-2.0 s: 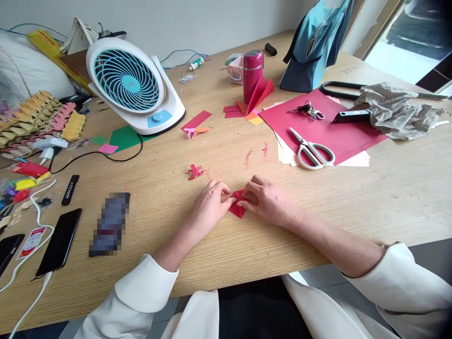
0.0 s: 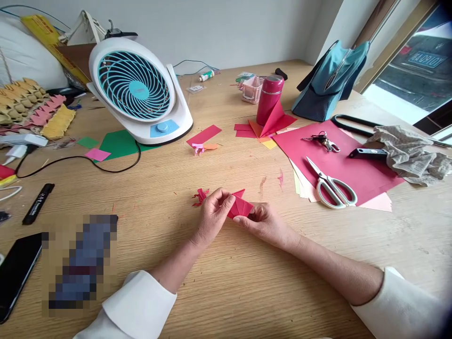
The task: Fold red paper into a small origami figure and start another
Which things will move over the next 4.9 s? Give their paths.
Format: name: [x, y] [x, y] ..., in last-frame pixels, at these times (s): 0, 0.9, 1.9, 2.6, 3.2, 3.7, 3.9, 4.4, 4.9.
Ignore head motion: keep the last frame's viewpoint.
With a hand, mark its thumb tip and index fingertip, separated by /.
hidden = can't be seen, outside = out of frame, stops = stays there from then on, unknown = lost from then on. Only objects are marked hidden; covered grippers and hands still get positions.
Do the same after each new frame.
folded red origami paper: [239, 205] [237, 215] [239, 216] [237, 207] [238, 209] [235, 206] [233, 206] [234, 206] [229, 204]
left hand: [236, 195]/[232, 204] [239, 201]/[233, 209] [238, 201]/[230, 211] [241, 204]/[233, 210] [240, 207]/[231, 215] [239, 204]/[236, 210] [238, 202]/[236, 208] [240, 204]/[234, 211] [237, 200]/[234, 202]
right hand: [234, 219]/[249, 225] [237, 213]/[246, 226] [249, 198]/[250, 212] [244, 203]/[248, 211] [243, 204]/[247, 210] [241, 206]/[245, 211] [241, 207]/[245, 210] [242, 206]/[248, 211] [250, 195]/[250, 204]

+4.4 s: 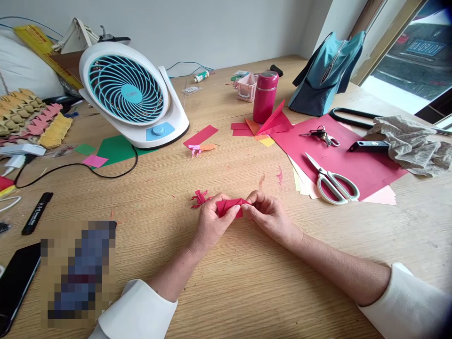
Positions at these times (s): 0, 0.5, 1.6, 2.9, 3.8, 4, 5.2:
folded red origami paper: [232, 207] [226, 205] [212, 190] [206, 193] stops
white-handled scissors: [331, 181] [331, 181] [324, 177] [246, 249] [247, 246] [248, 246] [303, 181]
left hand: [239, 205]/[233, 212] [234, 201]/[232, 203] [227, 194]/[225, 195] [221, 192]/[221, 189] stops
right hand: [240, 207]/[247, 211] [247, 195]/[248, 205] [322, 183]/[332, 182] [242, 251]/[244, 251] [242, 245]/[247, 252] [241, 245]/[248, 253] [300, 187]/[311, 189]

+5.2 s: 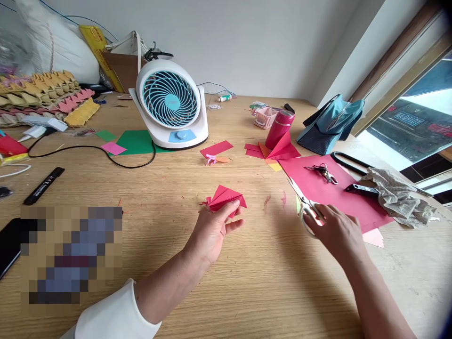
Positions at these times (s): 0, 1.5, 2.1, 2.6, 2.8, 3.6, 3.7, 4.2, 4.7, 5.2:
folded red origami paper: [227, 198] [251, 235] [250, 230] [248, 228] [246, 232] [247, 233] [247, 235] [243, 232] [247, 243] [242, 239]
white-handled scissors: [307, 207] [326, 216] stops
left hand: [243, 200]/[237, 200] [254, 222]/[250, 231] [252, 222]/[247, 232] [250, 234]/[241, 239] [250, 234]/[246, 234] [251, 231]/[248, 234] [250, 231]/[246, 233] [247, 222]/[239, 227] [255, 236]/[249, 233] [242, 233]/[239, 227]
right hand: [303, 213]/[311, 217] [256, 224]/[259, 232] [257, 219]/[260, 228] [255, 221]/[257, 227] [253, 227]/[253, 227] [250, 234]/[252, 237] [249, 238]/[251, 240] [256, 227]/[260, 237] [255, 240]/[253, 239] [251, 241]/[252, 238]

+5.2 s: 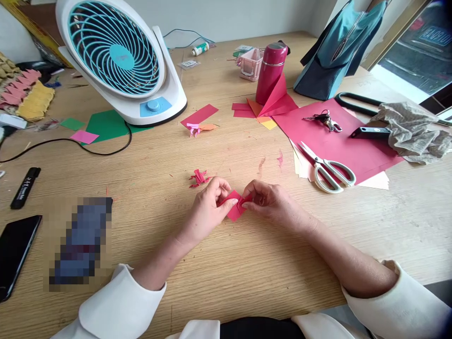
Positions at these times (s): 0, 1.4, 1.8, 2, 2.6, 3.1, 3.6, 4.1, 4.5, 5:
folded red origami paper: [235, 206] [235, 212] [238, 216] [239, 217] [240, 219] [242, 217] [242, 217] [244, 214] [244, 215] [241, 220]
left hand: [235, 200]/[231, 194] [234, 226]/[246, 216] [233, 221]/[242, 222] [238, 218]/[241, 220] [236, 215]/[238, 219] [235, 213]/[237, 220] [238, 213]/[238, 217] [238, 213]/[238, 217] [237, 214]/[239, 217] [234, 214]/[240, 217]
right hand: [245, 206]/[245, 203] [250, 225]/[247, 227] [250, 221]/[248, 226] [251, 219]/[249, 225] [250, 217]/[251, 223] [252, 216]/[253, 221] [252, 219]/[245, 220] [254, 227]/[249, 227] [253, 227]/[247, 226] [260, 230]/[249, 224]

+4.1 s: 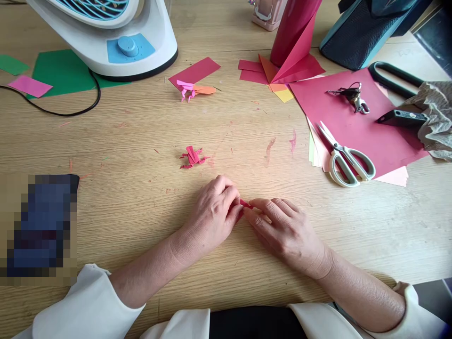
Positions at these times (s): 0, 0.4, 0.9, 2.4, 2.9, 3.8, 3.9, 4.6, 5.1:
folded red origami paper: [244, 204] [245, 205] [241, 211] [237, 220] [241, 180] [245, 182] [245, 182] [247, 183] [243, 184]
left hand: [237, 203]/[237, 207] [237, 204]/[238, 207] [232, 204]/[240, 207] [247, 214]/[245, 209] [248, 168]/[239, 165] [249, 175]/[237, 176] [249, 176]/[237, 177] [243, 175]/[244, 176] [241, 176]/[240, 175]
right hand: [256, 221]/[249, 219] [255, 221]/[247, 218] [263, 224]/[249, 216] [278, 196]/[263, 197] [237, 178]/[246, 182] [240, 181]/[243, 184] [240, 181]/[243, 184] [240, 181]/[247, 186] [244, 179]/[243, 186]

